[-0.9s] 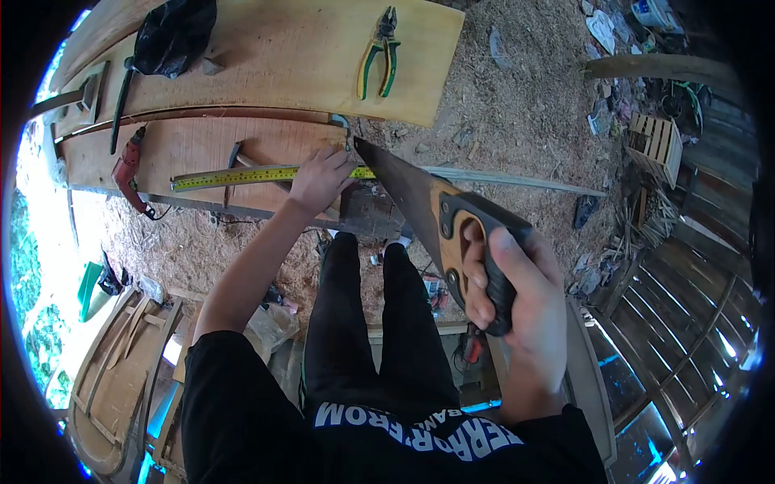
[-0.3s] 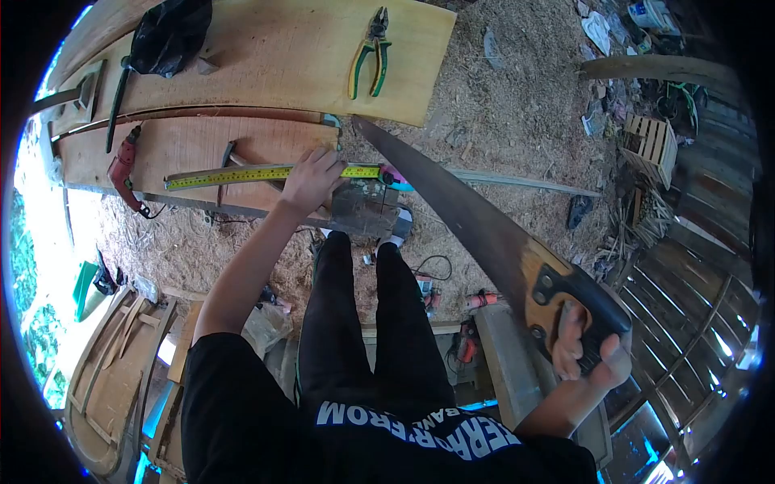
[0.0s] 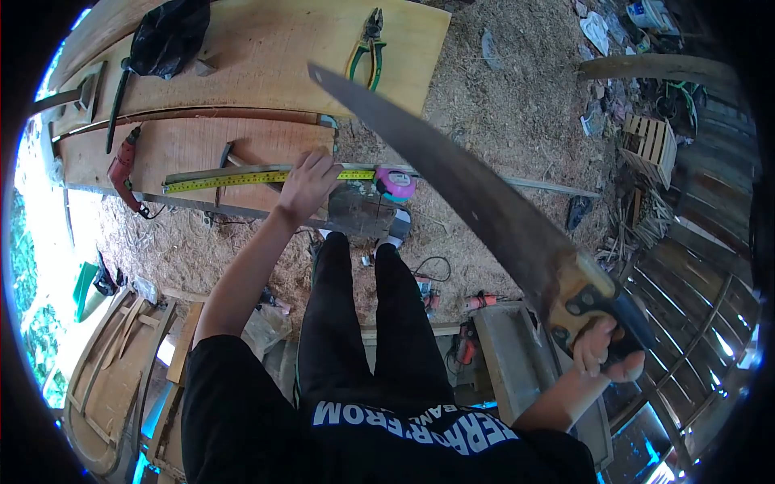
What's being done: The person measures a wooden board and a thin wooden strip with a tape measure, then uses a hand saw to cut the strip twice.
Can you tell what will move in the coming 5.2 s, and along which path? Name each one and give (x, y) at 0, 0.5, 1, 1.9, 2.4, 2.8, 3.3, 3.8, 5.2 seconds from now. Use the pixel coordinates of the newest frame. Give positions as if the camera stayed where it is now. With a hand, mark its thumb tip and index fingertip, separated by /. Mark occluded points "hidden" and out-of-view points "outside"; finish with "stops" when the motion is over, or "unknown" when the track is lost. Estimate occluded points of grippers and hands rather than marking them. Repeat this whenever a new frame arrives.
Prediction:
hand saw with wooden and black handle: (515, 230) (353, 66) (331, 64) (324, 68) (324, 68) (324, 68) (324, 68) (324, 68) (537, 223)
pink tape measure with yellow blade: (395, 184) (395, 184) (395, 184) (341, 202) (339, 250) (325, 255) (325, 231) (222, 95) (235, 88)
long thin wooden strip: (387, 168) (378, 171) (364, 172) (368, 170) (370, 168) (370, 168) (370, 168) (351, 172) (407, 201)
left hand: (341, 182)/(340, 168) (333, 186)/(333, 177) (307, 190)/(302, 187) (296, 191)/(295, 191) (295, 224)/(293, 221) (274, 248)/(280, 235) (176, 242)/(178, 233) (187, 191)/(185, 180) (350, 228)/(336, 214)
right hand: (637, 362)/(605, 307) (473, 81)/(424, 84) (376, 91)/(385, 97) (330, 214)/(356, 179) (330, 253)/(341, 246) (331, 253)/(337, 257) (308, 227)/(321, 230) (215, 113)/(214, 80) (548, 321)/(558, 318)

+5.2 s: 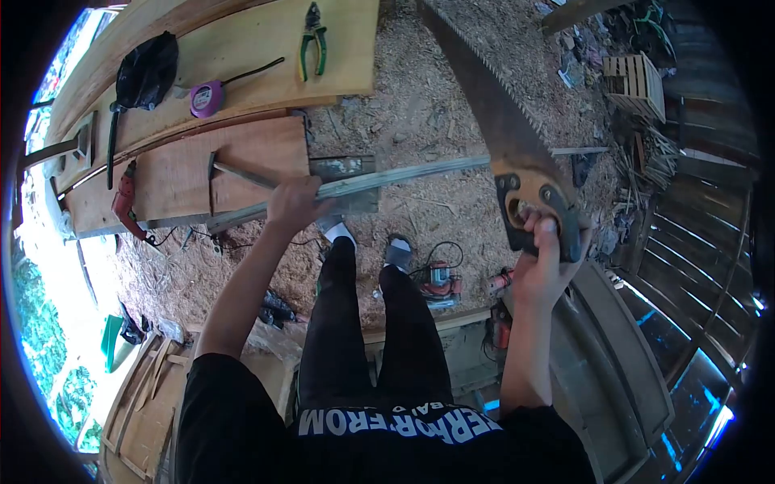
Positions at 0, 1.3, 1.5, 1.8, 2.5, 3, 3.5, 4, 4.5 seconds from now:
hand saw with wooden and black handle: (511, 139) (449, 199) (451, 207) (445, 212) (438, 222) (428, 231) stops
left hand: (332, 201)/(315, 190) (444, 233)/(429, 237) (376, 188)/(364, 175) (380, 191)/(371, 181) (373, 163)/(360, 162) (368, 164)/(359, 168) (363, 168)/(354, 173) (371, 168)/(362, 171) (369, 167)/(361, 172)
right hand: (547, 220)/(560, 217) (444, 281)/(452, 262) (459, 278)/(467, 262) (455, 280)/(460, 263) (456, 274)/(459, 272) (448, 289)/(451, 285) stops

